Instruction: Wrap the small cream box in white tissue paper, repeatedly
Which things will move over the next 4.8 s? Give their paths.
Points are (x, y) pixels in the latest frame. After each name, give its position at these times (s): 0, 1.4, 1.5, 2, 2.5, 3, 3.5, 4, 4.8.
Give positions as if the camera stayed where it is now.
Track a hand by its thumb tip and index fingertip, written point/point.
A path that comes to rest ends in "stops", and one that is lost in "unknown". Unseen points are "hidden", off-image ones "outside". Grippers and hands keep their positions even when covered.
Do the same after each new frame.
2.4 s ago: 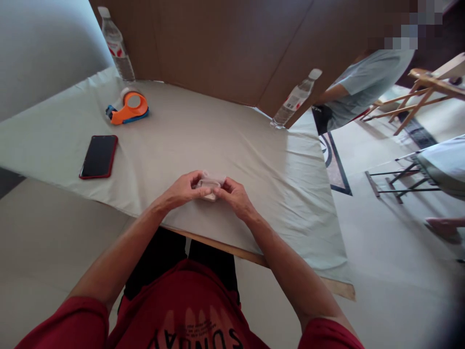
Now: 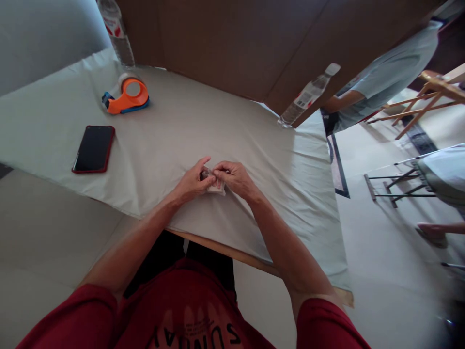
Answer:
left hand: (215, 178)/(211, 158) (201, 174)/(201, 162) (193, 181)/(193, 167) (176, 223)/(175, 202) (203, 184)/(202, 162) (211, 187)/(209, 161) stops
right hand: (214, 171)/(213, 176) (225, 195)/(222, 184) (233, 203)/(232, 192) (233, 249)/(231, 228) (239, 189)/(233, 187) (213, 179)/(212, 174) (218, 178)/(213, 173) (212, 175)/(215, 179) (212, 173)/(215, 177)

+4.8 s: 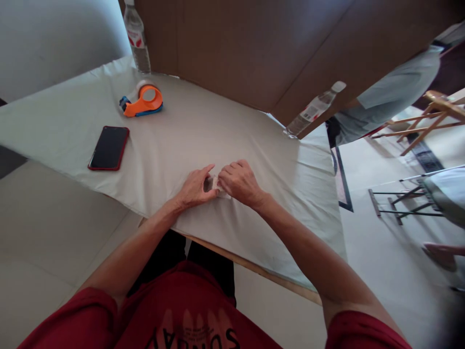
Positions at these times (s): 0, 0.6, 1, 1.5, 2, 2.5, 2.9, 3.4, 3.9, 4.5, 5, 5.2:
small cream box: (219, 186) (221, 188) (219, 195) (221, 194) (220, 192) (220, 192) (220, 192) (220, 192) (222, 191) (271, 204) (280, 206) (280, 206)
white tissue paper: (217, 185) (221, 181) (224, 179) (221, 178) (224, 177) (223, 178) (220, 180) (218, 188) (216, 192) (216, 192) (221, 192) (219, 182)
left hand: (216, 191)/(216, 165) (215, 195)/(220, 161) (215, 184)/(215, 166) (212, 181)/(218, 167) (214, 180)/(208, 165) (199, 173)/(199, 172) (195, 169)/(194, 161) (195, 166)/(192, 159) (202, 211)/(201, 199) (196, 190)/(195, 182) (194, 176)/(198, 176) (193, 173)/(196, 172)
right hand: (220, 177)/(221, 182) (233, 161)/(233, 165) (239, 142)/(238, 149) (219, 178)/(225, 173) (237, 168)/(234, 173) (244, 170)/(243, 173) (249, 171)/(250, 166) (226, 237)/(221, 234) (220, 196)/(221, 181) (269, 199)/(273, 188) (244, 190)/(243, 173) (240, 190)/(238, 178)

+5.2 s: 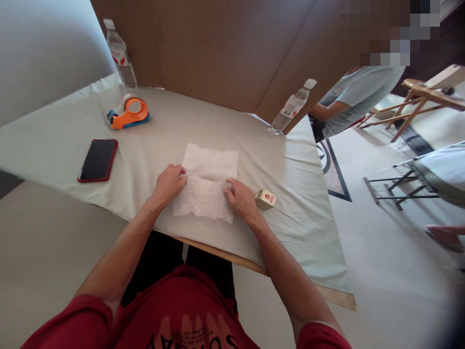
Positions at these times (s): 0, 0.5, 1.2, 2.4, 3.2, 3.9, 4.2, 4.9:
small cream box: (265, 200) (265, 200) (257, 192) (207, 183) (206, 192) stops
left hand: (182, 177)/(185, 175) (199, 203)/(204, 191) (184, 206)/(188, 194) (196, 193)/(198, 194) (202, 190)/(201, 190) (184, 190)/(176, 177) (187, 189)/(180, 183) (193, 188)/(197, 177)
right hand: (228, 189)/(226, 177) (221, 194)/(220, 186) (253, 196)/(257, 182) (215, 186)/(211, 171) (212, 188)/(215, 190) (205, 200)/(201, 194) (203, 198)/(201, 194) (202, 193)/(199, 195)

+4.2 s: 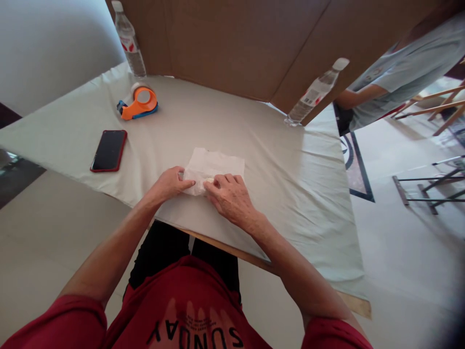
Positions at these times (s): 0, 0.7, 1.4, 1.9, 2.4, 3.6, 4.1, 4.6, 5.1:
white tissue paper: (213, 172) (216, 172) (217, 172) (222, 176) (228, 178) stops
left hand: (195, 182)/(187, 176) (200, 181)/(205, 171) (202, 176)/(207, 169) (209, 179)/(215, 172) (212, 180)/(218, 180) (215, 180)/(223, 171) (215, 182)/(223, 174) (215, 182)/(221, 168) (215, 182)/(219, 170)
right hand: (211, 192)/(209, 188) (209, 187)/(207, 189) (215, 189)/(210, 187) (232, 191)/(228, 185) (231, 187)/(242, 172) (229, 183)/(243, 169) (236, 177)/(250, 164) (233, 157)/(235, 146) (241, 182)/(251, 170)

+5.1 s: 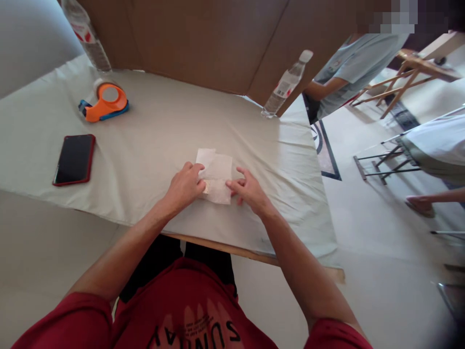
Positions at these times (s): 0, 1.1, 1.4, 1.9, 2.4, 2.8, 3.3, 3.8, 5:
white tissue paper: (215, 175) (213, 174) (210, 168) (211, 173) (209, 173) (209, 172) (207, 169) (208, 190) (205, 177)
left hand: (199, 181)/(202, 169) (197, 177)/(204, 180) (204, 182)/(207, 170) (203, 184)/(208, 166) (202, 185)/(210, 183) (203, 185)/(211, 184) (202, 185)/(210, 181) (202, 185)/(203, 174) (201, 174)/(197, 176)
right hand: (225, 179)/(234, 165) (210, 182)/(222, 159) (207, 189)/(214, 157) (220, 173)/(228, 148) (219, 166)/(222, 154) (207, 158)/(215, 161) (203, 154)/(212, 157) (208, 191)/(206, 192) (204, 173)/(202, 162)

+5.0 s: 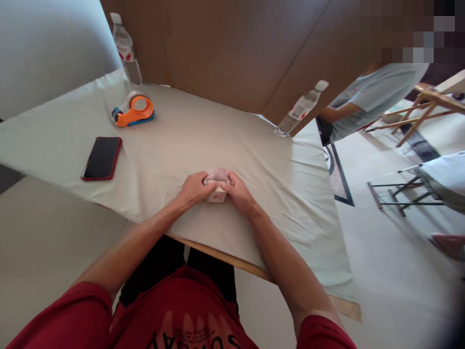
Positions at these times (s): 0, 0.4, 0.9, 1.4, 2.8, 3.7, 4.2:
white tissue paper: (217, 186) (214, 183) (216, 185) (215, 186) (215, 189) (216, 189) (215, 196)
left hand: (212, 183)/(208, 184) (208, 182)/(208, 181) (209, 184)/(212, 183) (212, 189)/(216, 180) (211, 189)/(215, 192) (211, 189)/(214, 191) (209, 188)/(212, 179)
right hand: (216, 182)/(214, 171) (213, 189)/(218, 169) (217, 191)/(215, 181) (216, 193)/(211, 184) (218, 185)/(214, 191) (217, 178)/(222, 180) (218, 191)/(212, 190)

